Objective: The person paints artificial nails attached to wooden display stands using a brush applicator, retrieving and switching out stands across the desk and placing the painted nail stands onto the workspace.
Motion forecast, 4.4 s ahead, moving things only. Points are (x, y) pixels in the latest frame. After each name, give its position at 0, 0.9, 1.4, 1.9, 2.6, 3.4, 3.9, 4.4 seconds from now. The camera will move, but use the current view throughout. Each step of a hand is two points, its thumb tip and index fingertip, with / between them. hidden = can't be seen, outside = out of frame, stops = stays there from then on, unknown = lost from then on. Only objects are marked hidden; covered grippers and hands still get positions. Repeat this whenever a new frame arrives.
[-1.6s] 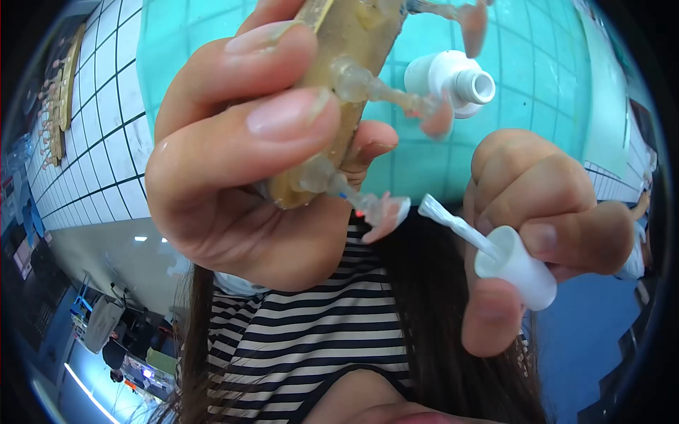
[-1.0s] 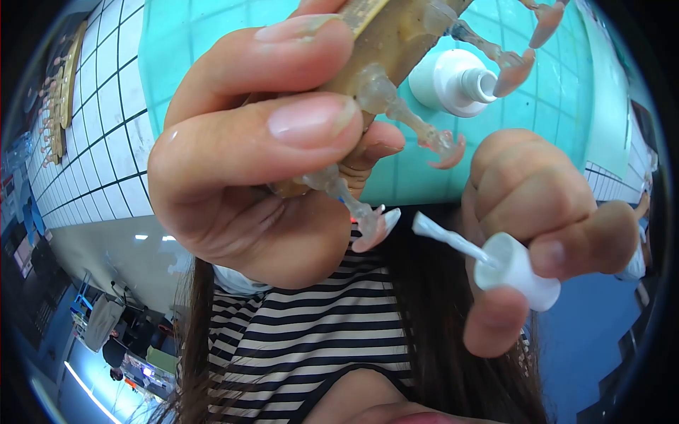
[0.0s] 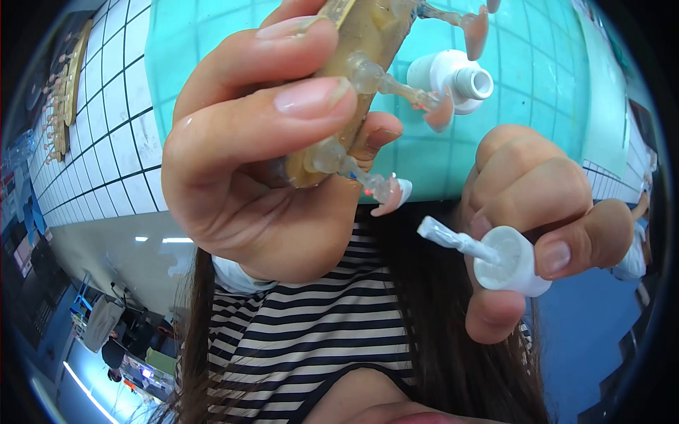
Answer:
white nail polish brush applicator: (501, 259) (526, 256) (532, 264) (522, 245) (512, 243) (482, 221) (492, 217) (482, 220)
wooden stand with white-tipped nails: (359, 58) outside outside outside outside stops
wooden stand with five pink nails: (75, 72) (75, 72) (75, 72) (75, 72) (75, 72) (84, 55) (117, 61) (120, 60)
pair of wooden stands with pink nails: (58, 114) (58, 114) (58, 114) (58, 114) (48, 120) (71, 75) (96, 66) (99, 64)
left hand: (366, 117)/(249, 83) (246, 38)/outside (279, 0)/outside unknown
right hand: (467, 323)/(558, 254) (522, 240)/(555, 238) (532, 246)/(556, 257) (516, 227)/(545, 236) (523, 231)/(543, 226) (530, 222)/(532, 211) (530, 209)/(534, 209) (530, 213)/(528, 214)

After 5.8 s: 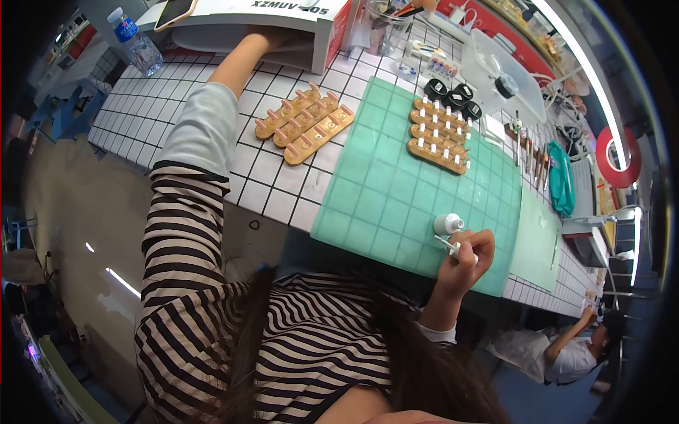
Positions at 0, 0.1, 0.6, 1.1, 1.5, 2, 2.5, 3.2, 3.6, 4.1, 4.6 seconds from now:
white nail polish brush applicator: (456, 249) (456, 250) (459, 252) (457, 251) (470, 255) (500, 284) (514, 308) (504, 287) (494, 282) (506, 288) (555, 301)
bunch of three wooden nail stands: hidden hidden (246, 50) (205, 102) (211, 77) (545, 199) (533, 221) (527, 211) stops
wooden stand with five pink nails: hidden hidden hidden hidden hidden hidden hidden hidden hidden (244, 45) (486, 196)
left hand: (305, 31)/(300, 9) (305, 32)/(300, 9) (242, 68)/(230, 36) (195, 130)/(174, 78) (194, 112)/(157, 60) (550, 208)/(567, 136) (525, 228)/(563, 202) (279, 91)/(282, 79) (304, 55)/(303, 24) (255, 61)/(240, 38) (501, 220)/(512, 193)
right hand: (466, 245)/(469, 248) (465, 245)/(468, 248) (471, 247)/(473, 251) (468, 247)/(471, 251) (484, 250)/(483, 256) (509, 283)/(508, 283) (523, 307)/(521, 305) (516, 284)/(510, 288) (507, 280)/(504, 283) (517, 286)/(513, 287) (561, 304)/(568, 293)

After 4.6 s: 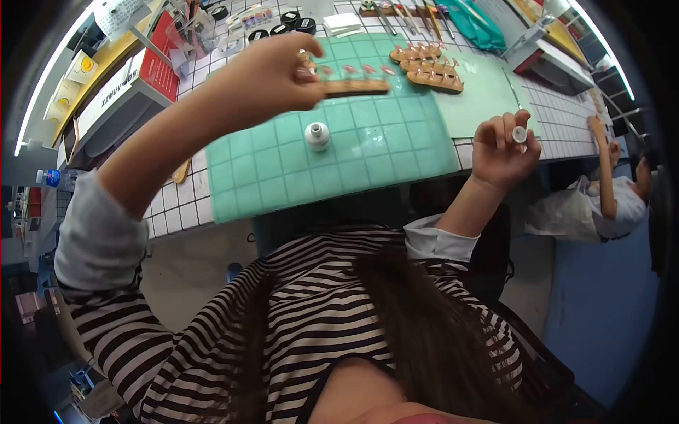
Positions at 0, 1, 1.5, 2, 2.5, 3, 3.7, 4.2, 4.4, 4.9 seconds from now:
white nail polish brush applicator: (519, 135) (477, 109) (506, 106) (534, 102) (482, 49) (327, 90) (333, 118) (314, 127) (318, 124) (347, 116)
wooden stand with five pink nails: (180, 171) (180, 171) (180, 171) (180, 171) (180, 171) (182, 151) (222, 139) (253, 141) (256, 136) (255, 148)
bunch of three wooden nail stands: (428, 68) (428, 66) (441, 81) (477, 100) (462, 94) stops
wooden stand with five pink nails: (350, 84) (447, 94) (471, 100) (496, 103) (490, 97) (485, 92) stops
left hand: (314, 93)/(316, 60) (427, 39)/(412, 42) (434, 64)/(418, 63) (461, 97)/(454, 94) (128, 130)/(128, 83) (184, 179)/(137, 170) (170, 143)/(182, 125) (221, 140)/(228, 118) (238, 135)/(226, 121) (260, 142)/(237, 121)
right hand: (531, 134)/(527, 114) (485, 101)/(480, 104) (513, 99)/(507, 103) (535, 91)/(533, 95) (502, 48)/(486, 37) (323, 88)/(329, 75) (325, 109)/(330, 107) (301, 127)/(305, 121) (301, 127)/(307, 120) (348, 108)/(350, 103)

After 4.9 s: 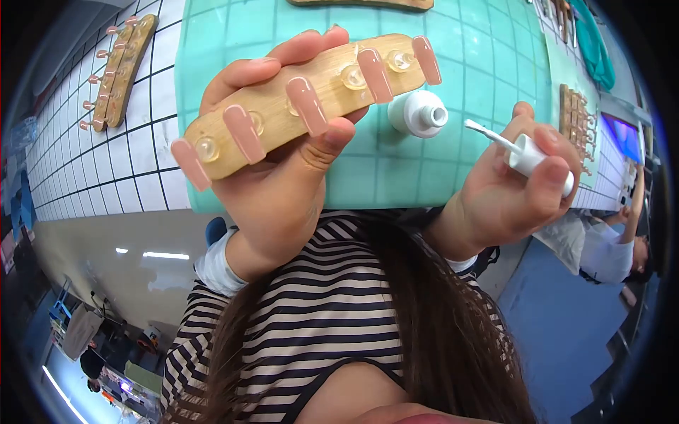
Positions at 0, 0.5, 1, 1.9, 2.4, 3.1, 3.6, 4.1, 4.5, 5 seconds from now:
white nail polish brush applicator: (528, 158) (505, 152) (502, 179) (494, 175) (519, 167) (511, 196) (515, 205) (522, 158) (496, 150) (500, 142)
wooden stand with five pink nails: (302, 103) (322, 135) (327, 145) (331, 154) (327, 142) (329, 146) (328, 152) (310, 113) stops
left hand: (346, 129)/(284, 47) (377, 182)/(303, 104) (293, 177)/(288, 59) (291, 176)/(269, 70) (320, 208)/(285, 135) (336, 215)/(312, 152) (360, 210)/(319, 164) (365, 134)/(305, 63) (360, 136)/(300, 60) (356, 133)/(296, 62)
right hand: (545, 160)/(539, 135) (516, 156)/(533, 142) (498, 172)/(527, 162) (491, 178)/(531, 181) (555, 207)/(548, 169) (522, 218)/(539, 193) (530, 221)/(541, 198) (512, 158)/(529, 129) (474, 137)/(487, 121) (481, 126)/(485, 117)

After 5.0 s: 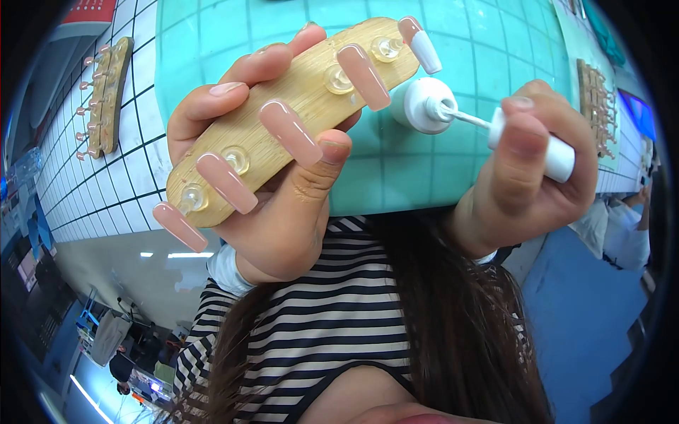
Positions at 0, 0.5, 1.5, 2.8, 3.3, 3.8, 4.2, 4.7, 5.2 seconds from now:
white nail polish brush applicator: (520, 139) (553, 158) (503, 203) (529, 181) (509, 193) (495, 202) (504, 205) (545, 218) (487, 230)
wooden stand with five pink nails: (291, 119) (309, 122) (316, 143) (333, 151) (333, 157) (321, 169) (323, 172) (305, 129) (325, 124)
left hand: (338, 142)/(243, 73) (350, 144)/(266, 83) (313, 176)/(284, 119) (369, 198)/(257, 96) (348, 203)/(232, 83) (264, 222)/(202, 100) (286, 155)/(199, 108) (356, 163)/(260, 85) (360, 181)/(250, 116)
right hand: (496, 121)/(500, 106) (593, 191)/(576, 105) (474, 206)/(522, 184) (565, 240)/(569, 165) (534, 241)/(555, 184) (503, 245)/(533, 178) (507, 264)/(540, 207) (561, 256)/(579, 237) (455, 240)/(525, 207)

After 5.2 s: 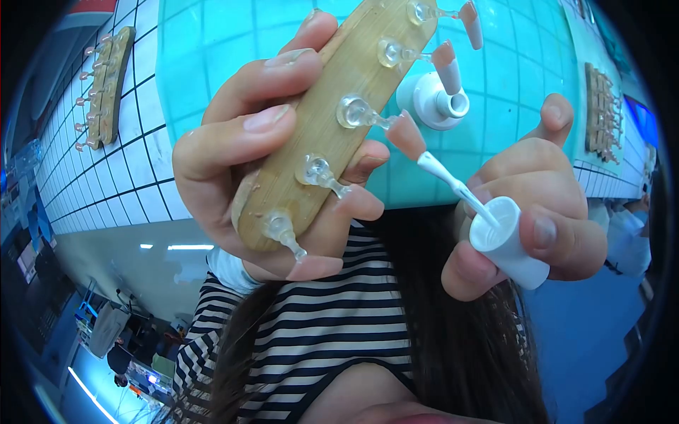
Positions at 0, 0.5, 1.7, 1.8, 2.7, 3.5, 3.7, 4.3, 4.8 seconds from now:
white nail polish brush applicator: (501, 233) (489, 237) (511, 212) (524, 221) (497, 236) (536, 232) (510, 209) (529, 184) (516, 199)
wooden stand with five pink nails: (334, 114) (330, 116) (337, 129) (341, 129) (337, 130) (318, 112) (239, 104) (207, 81) (219, 87)
left hand: (369, 176)/(253, 103) (229, 170)/(206, 72) (269, 176)/(209, 76) (247, 192)/(236, 58) (223, 188)/(252, 47) (374, 168)/(249, 128) (308, 133)/(179, 95) (205, 114)/(139, 86) (191, 135)/(149, 78)
right hand: (466, 243)/(543, 211) (456, 245)/(535, 228) (496, 279)/(536, 176) (514, 283)/(570, 192) (477, 291)/(535, 219) (526, 238)/(569, 200) (485, 195)/(554, 178) (514, 168)/(534, 159) (494, 184)/(495, 182)

